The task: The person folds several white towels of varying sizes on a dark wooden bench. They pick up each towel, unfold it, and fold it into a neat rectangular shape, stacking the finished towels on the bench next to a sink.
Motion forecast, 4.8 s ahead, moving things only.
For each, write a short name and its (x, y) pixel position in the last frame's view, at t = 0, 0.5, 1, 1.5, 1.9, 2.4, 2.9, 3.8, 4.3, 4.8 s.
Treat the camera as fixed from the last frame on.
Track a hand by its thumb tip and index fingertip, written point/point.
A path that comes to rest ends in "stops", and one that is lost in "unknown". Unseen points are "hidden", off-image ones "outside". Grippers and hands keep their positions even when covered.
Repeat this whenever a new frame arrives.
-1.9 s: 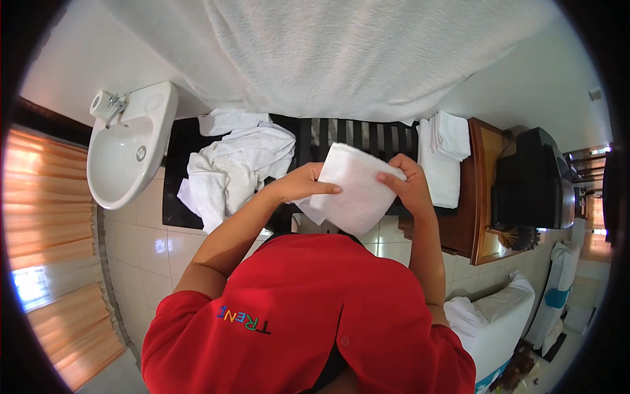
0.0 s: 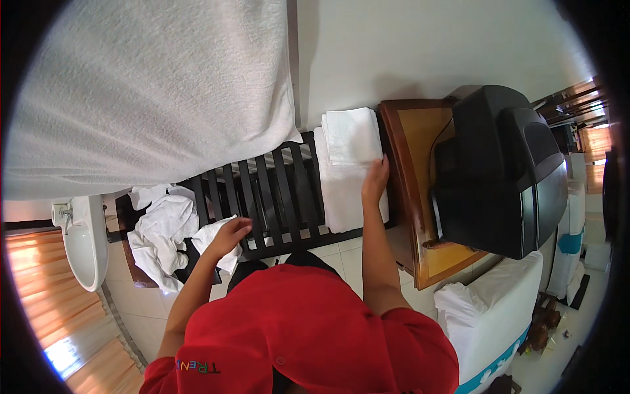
small white towel: (351, 136) (351, 136) (351, 136) (351, 136) (340, 136) (341, 148) (326, 169) (316, 148) stops
stack of folded white towels: (352, 177) (348, 180) (345, 184) (343, 185) (342, 182) (345, 190) (333, 210) (325, 190) (319, 189) (319, 189)
left hand: (251, 229)/(251, 222) (329, 176)/(321, 176) (327, 183)/(322, 185) (322, 183)/(314, 186) (319, 162)/(314, 163) (318, 162)/(319, 165) (299, 181)/(309, 179) (293, 164)/(284, 160) (292, 171)/(283, 164) (302, 186)/(294, 161)
right hand: (373, 156)/(383, 149) (378, 168)/(378, 163) (375, 170)/(374, 165) (383, 154)/(381, 150) (376, 160)/(372, 164) (371, 156)/(368, 156) (355, 183)/(361, 172) (349, 190)/(356, 192) (342, 202)/(359, 186) (314, 153)/(318, 129)

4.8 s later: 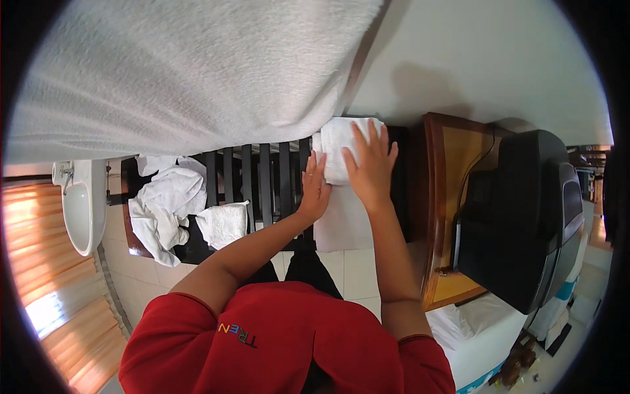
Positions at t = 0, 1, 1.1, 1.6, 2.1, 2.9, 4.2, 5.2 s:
small white towel: (149, 231) (149, 231) (149, 231) (146, 237) (150, 244) (155, 249) (200, 226) (235, 209)
left hand: (327, 184)/(323, 156) (203, 238)/(201, 228) (186, 239)/(179, 233) (143, 243)/(143, 239) (128, 237)/(138, 227) (146, 248)/(146, 230) (185, 253)/(189, 250) (218, 226)/(215, 214)
right hand: (350, 155)/(361, 130) (323, 165)/(332, 141) (293, 187)/(298, 164) (216, 235)/(218, 225) (141, 222)/(147, 209) (143, 242)/(140, 234) (231, 250)/(232, 248) (226, 237)/(215, 216)

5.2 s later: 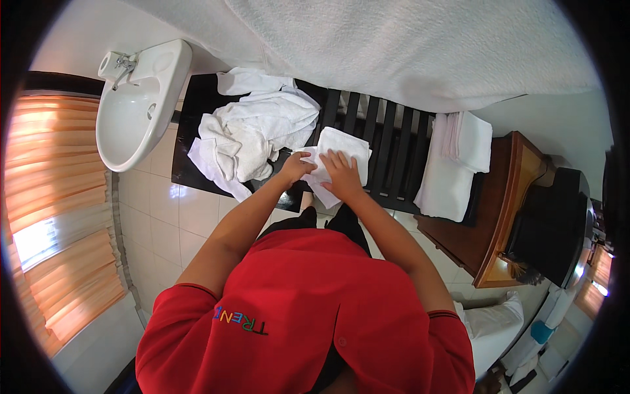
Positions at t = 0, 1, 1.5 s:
small white towel: (344, 155) (416, 170) (473, 140)
left hand: (316, 167)/(310, 155) (392, 165)/(398, 145) (451, 153)/(463, 129)
right hand: (327, 180)/(325, 155) (432, 179)/(437, 168) (491, 138)/(491, 133)

